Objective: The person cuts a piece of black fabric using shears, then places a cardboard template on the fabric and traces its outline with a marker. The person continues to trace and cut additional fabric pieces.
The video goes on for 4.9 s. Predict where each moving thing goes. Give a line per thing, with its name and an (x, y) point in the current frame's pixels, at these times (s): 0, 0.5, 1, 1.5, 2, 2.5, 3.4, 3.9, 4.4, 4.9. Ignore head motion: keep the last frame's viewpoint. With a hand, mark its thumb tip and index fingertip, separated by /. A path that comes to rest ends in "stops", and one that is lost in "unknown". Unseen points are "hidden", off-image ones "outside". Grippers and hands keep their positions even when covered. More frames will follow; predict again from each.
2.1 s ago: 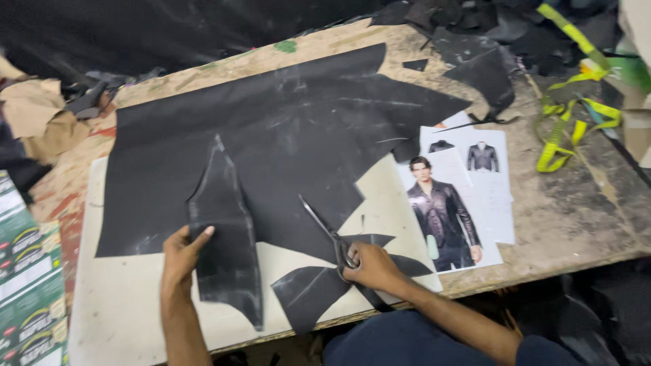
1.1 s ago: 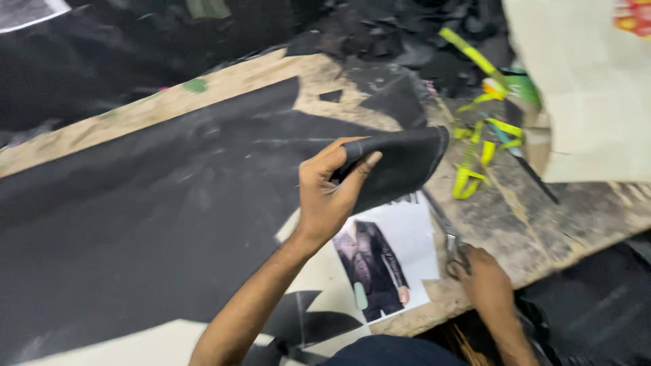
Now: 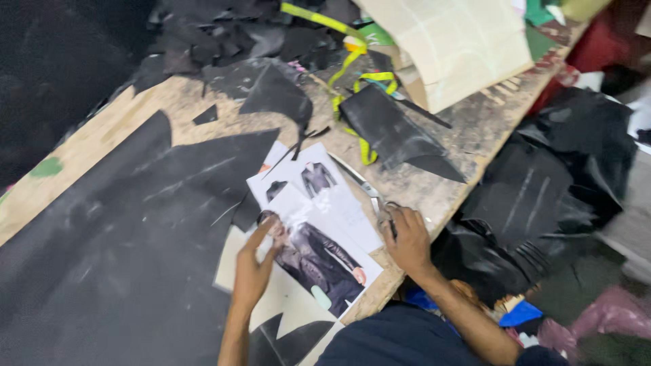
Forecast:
metal tailor's shears: (374, 198) (303, 190) stops
green printed cardboard template: outside outside outside outside outside outside outside outside (55, 349) outside
left hand: (274, 249)/(268, 224) (128, 349)/outside (159, 336)/(119, 319) outside outside outside outside outside outside outside
right hand: (386, 224)/(388, 206) (323, 237)/(317, 227) outside/(205, 349) (234, 320)/(228, 306) unknown

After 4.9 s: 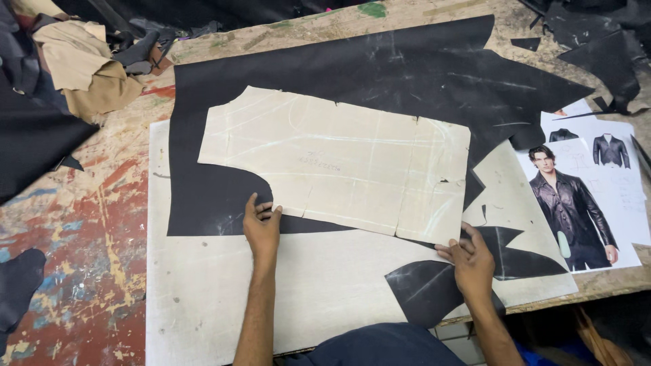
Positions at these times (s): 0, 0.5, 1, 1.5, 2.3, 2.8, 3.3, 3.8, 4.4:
green printed cardboard template: (344, 161) (322, 166) (317, 165) (340, 165) (378, 156) (371, 161) (371, 166) (369, 168) (393, 162)
left hand: (279, 208)/(254, 194) (274, 225)/(249, 209) (294, 229)/(270, 209) (376, 194)/(386, 162) (316, 201)/(305, 190) (320, 223)/(309, 211) (317, 228)/(307, 223) (327, 228)/(318, 228) (336, 227)/(318, 220)
right hand: (453, 240)/(458, 223) (447, 213)/(451, 200) (443, 205)/(444, 196) (453, 209)/(425, 200) (441, 185)/(468, 160) (425, 185)/(437, 167) (423, 192)/(433, 176) (451, 182)/(454, 172) (463, 187)/(470, 176)

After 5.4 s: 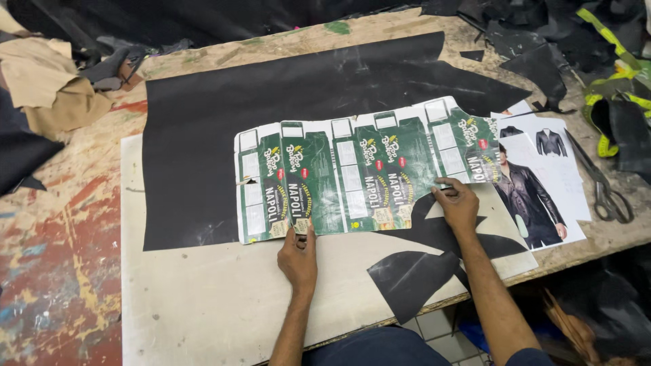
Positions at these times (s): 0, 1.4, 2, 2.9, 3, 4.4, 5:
green printed cardboard template: (361, 173) (371, 169) (368, 159) (363, 165) (363, 163) (363, 171) (355, 168)
pale green tailor's chalk: (522, 226) (522, 226) (522, 226) (522, 226) (522, 226) hidden (511, 218)
left hand: (310, 229)/(304, 229) (312, 230)/(299, 234) (302, 220)/(292, 224) (302, 228)/(297, 236) (303, 229)/(295, 234) (343, 210)/(291, 194) (372, 215)/(327, 185)
right hand: (432, 188)/(438, 178) (465, 207)/(466, 186) (451, 227)/(441, 211) (390, 225)/(380, 210) (392, 225)/(381, 210) (491, 213)/(491, 199) (504, 224)/(508, 216)

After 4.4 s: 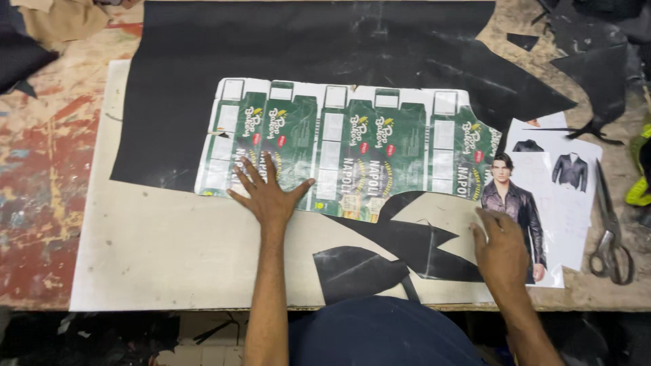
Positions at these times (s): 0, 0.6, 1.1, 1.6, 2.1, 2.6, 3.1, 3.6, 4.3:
green printed cardboard template: (348, 147) (342, 142) (342, 142) (342, 142) (342, 142) (342, 142) (327, 149) (295, 141) (306, 143)
pale green tailor's chalk: hidden (491, 237) (377, 209) (383, 195) (445, 195) (435, 210) stops
left hand: (314, 183)/(266, 153) (344, 195)/(306, 153) (344, 202)/(302, 151) (346, 207)/(304, 155) (344, 207)/(302, 155) (344, 206)/(306, 161) (341, 206)/(340, 170) (322, 207)/(319, 184) (336, 193)/(342, 175)
right hand: (470, 227)/(475, 211) (485, 242)/(494, 235) (392, 206)/(373, 205) (404, 194)/(385, 192) (452, 198)/(445, 191) (453, 209)/(460, 199) (428, 173)/(431, 165) (307, 214)/(297, 194) (367, 198)/(362, 175)

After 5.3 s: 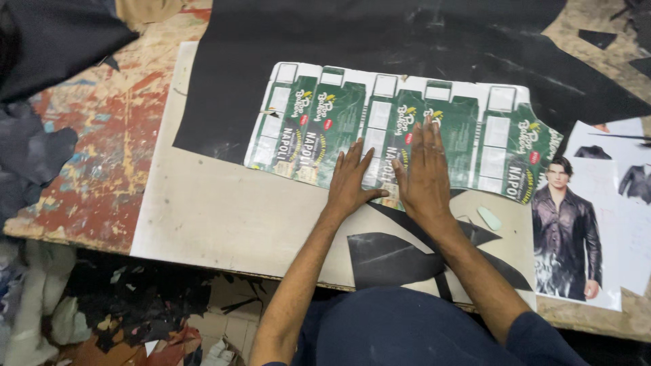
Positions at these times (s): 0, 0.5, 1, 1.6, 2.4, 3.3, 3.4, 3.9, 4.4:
green printed cardboard template: (399, 137) (388, 130) (372, 116) (374, 109) (377, 118) (382, 126) stops
left hand: (384, 192)/(372, 149) (300, 163)/(267, 143) (284, 161)/(250, 143) (271, 163)/(236, 143) (296, 158)/(265, 142) (291, 163)/(261, 147) (291, 163)/(261, 147) (292, 162)/(261, 148) (291, 178)/(239, 149)
right hand: (395, 166)/(418, 133) (341, 154)/(355, 115) (283, 144)/(279, 109) (252, 135)/(243, 104) (275, 116)/(268, 86) (410, 137)/(424, 98) (400, 146)/(409, 108) (302, 144)/(296, 108) (260, 142)/(257, 107)

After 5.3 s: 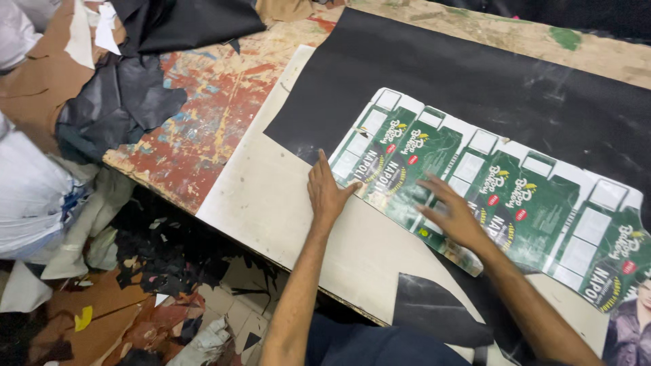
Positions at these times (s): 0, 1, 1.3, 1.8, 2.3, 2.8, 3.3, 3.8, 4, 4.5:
green printed cardboard template: (480, 198) outside (597, 199) outside outside stops
left hand: (356, 186)/(320, 153) (505, 41)/outside (465, 117)/(479, 54) outside outside outside outside outside outside outside/(555, 359)
right hand: (425, 206)/(425, 183) outside/(595, 202) outside outside outside/(549, 354) outside outside outside outside outside

